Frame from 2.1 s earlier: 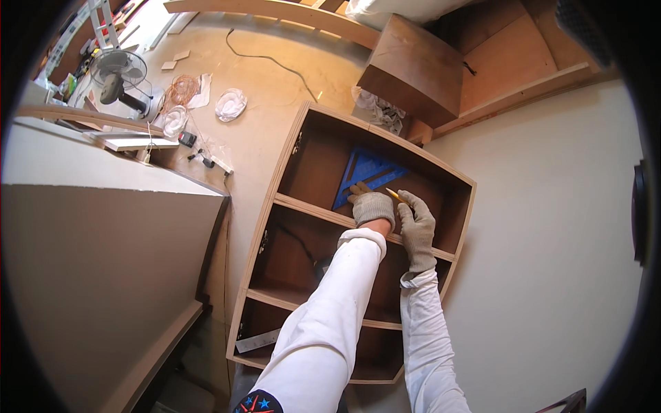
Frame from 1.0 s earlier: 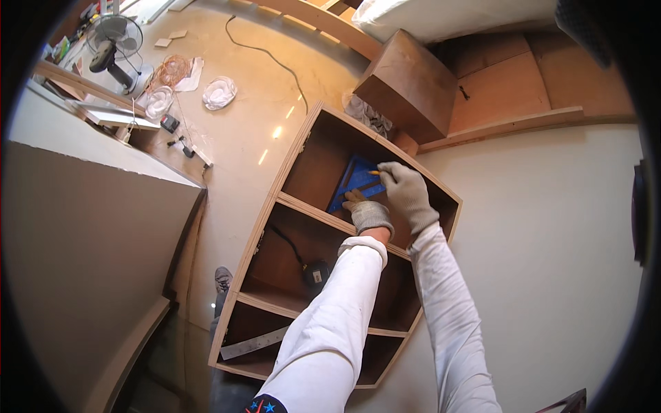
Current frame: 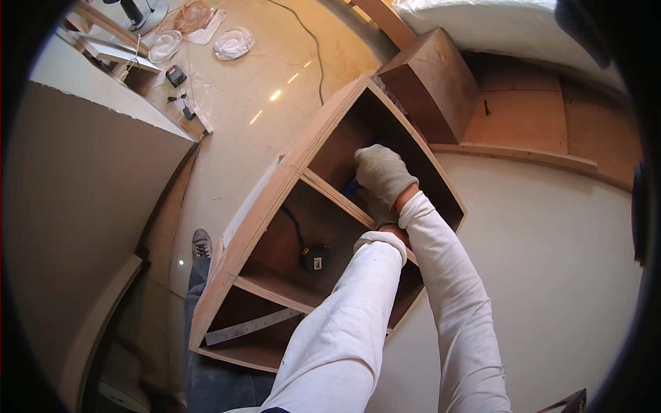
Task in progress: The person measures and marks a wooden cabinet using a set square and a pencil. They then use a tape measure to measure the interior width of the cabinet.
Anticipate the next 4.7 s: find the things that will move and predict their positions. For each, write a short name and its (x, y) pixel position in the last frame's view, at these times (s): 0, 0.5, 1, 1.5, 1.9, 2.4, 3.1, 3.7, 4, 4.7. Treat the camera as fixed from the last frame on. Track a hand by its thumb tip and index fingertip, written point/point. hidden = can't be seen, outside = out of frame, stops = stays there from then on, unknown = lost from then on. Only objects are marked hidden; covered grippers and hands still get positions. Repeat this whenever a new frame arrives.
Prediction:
blue triangular set square: (352, 186) (385, 156) (359, 184) (380, 164) (352, 179) (369, 166) (374, 168) stops
yellow pencil: hidden hidden hidden hidden hidden (424, 236) (424, 226) (422, 221) (416, 222) (426, 226)
left hand: (396, 203)/(382, 185) (386, 204)/(375, 185) (381, 198)/(371, 182) (381, 197)/(369, 184) (382, 200)/(370, 187) (369, 203)/(361, 184) (370, 203)/(365, 195) (372, 204)/(365, 196) (367, 218)/(361, 200) (384, 213)/(369, 196)
right hand: (365, 168)/(364, 167) (353, 173)/(351, 175) (367, 146)/(366, 147) (349, 179)/(347, 180) (374, 147)/(371, 148) (424, 243)/(426, 236) (424, 234)/(427, 229) (420, 229)/(424, 223) (416, 231)/(419, 225) (425, 236)/(431, 230)

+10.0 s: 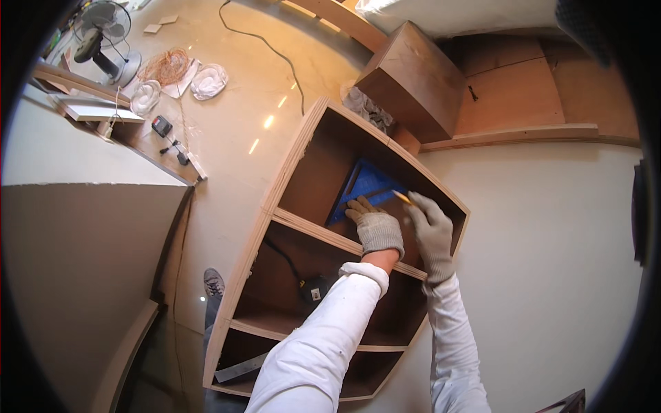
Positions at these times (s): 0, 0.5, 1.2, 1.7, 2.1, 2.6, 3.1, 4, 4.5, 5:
blue triangular set square: (364, 186) (369, 185) (343, 213) (339, 201) (349, 192) (335, 206) (356, 178) (355, 171) (368, 216) (314, 365)
yellow pencil: (403, 197) hidden hidden hidden hidden hidden (413, 243) hidden hidden hidden
left hand: (386, 221)/(373, 207) (394, 210)/(377, 200) (387, 217)/(371, 203) (380, 217)/(366, 203) (381, 217)/(367, 204) (375, 218)/(363, 206) (365, 208)/(359, 200) (337, 198)/(335, 157) (310, 236)/(350, 220) (276, 374)/(299, 360)
right hand: (411, 208)/(412, 196) (367, 151)/(368, 151) (334, 197)/(334, 195) (332, 185)/(333, 182) (339, 156)/(339, 152) (366, 191)/(362, 186) (423, 245)/(422, 244) (417, 240)/(414, 239) stops

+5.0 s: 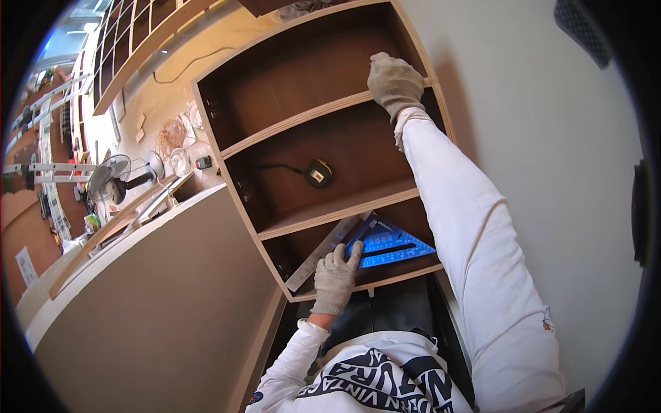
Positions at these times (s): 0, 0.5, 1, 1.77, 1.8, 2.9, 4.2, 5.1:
blue triangular set square: (384, 244) (388, 230) (382, 234) stops
yellow and black tape measure: (319, 173) (319, 173) (304, 180) (275, 193) (274, 194) (260, 107) (279, 93) (276, 90)
left hand: (348, 268)/(360, 245) (357, 259)/(363, 238) (342, 178)/(316, 150) (256, 175)/(283, 158) (256, 175)/(279, 156) (252, 108)/(256, 107) (273, 90)/(267, 93) (273, 87)/(260, 91)
right hand: (380, 66)/(380, 64) (380, 67)/(372, 58) (373, 62)/(377, 59) (383, 68)/(383, 63) (382, 67)/(383, 62) (338, 72)/(331, 67) (335, 71)/(339, 70) (349, 55)/(352, 55)

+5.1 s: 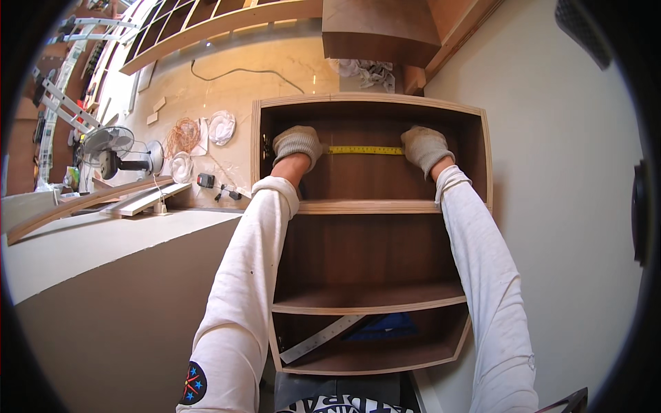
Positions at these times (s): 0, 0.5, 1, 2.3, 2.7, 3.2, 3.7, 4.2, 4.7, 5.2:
right hand: (411, 145)/(411, 144) (411, 145)/(411, 144) (433, 139)/(430, 116) (454, 305)/(451, 295) (438, 296)/(442, 281) (440, 300)/(446, 280) (449, 290)/(452, 280) stops

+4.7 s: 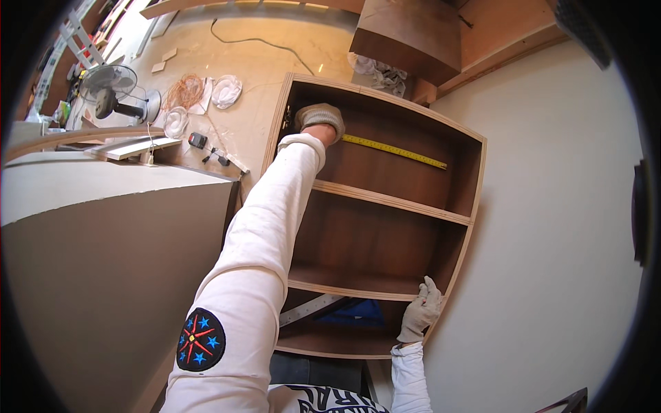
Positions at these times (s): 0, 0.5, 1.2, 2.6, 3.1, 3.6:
yellow pencil: hidden hidden (488, 246) (449, 167) stops
right hand: (424, 285)/(428, 280) (424, 286)/(428, 279) (513, 234)/(485, 230) (454, 159)/(454, 164) (454, 178)/(457, 175) (452, 177)/(454, 171)

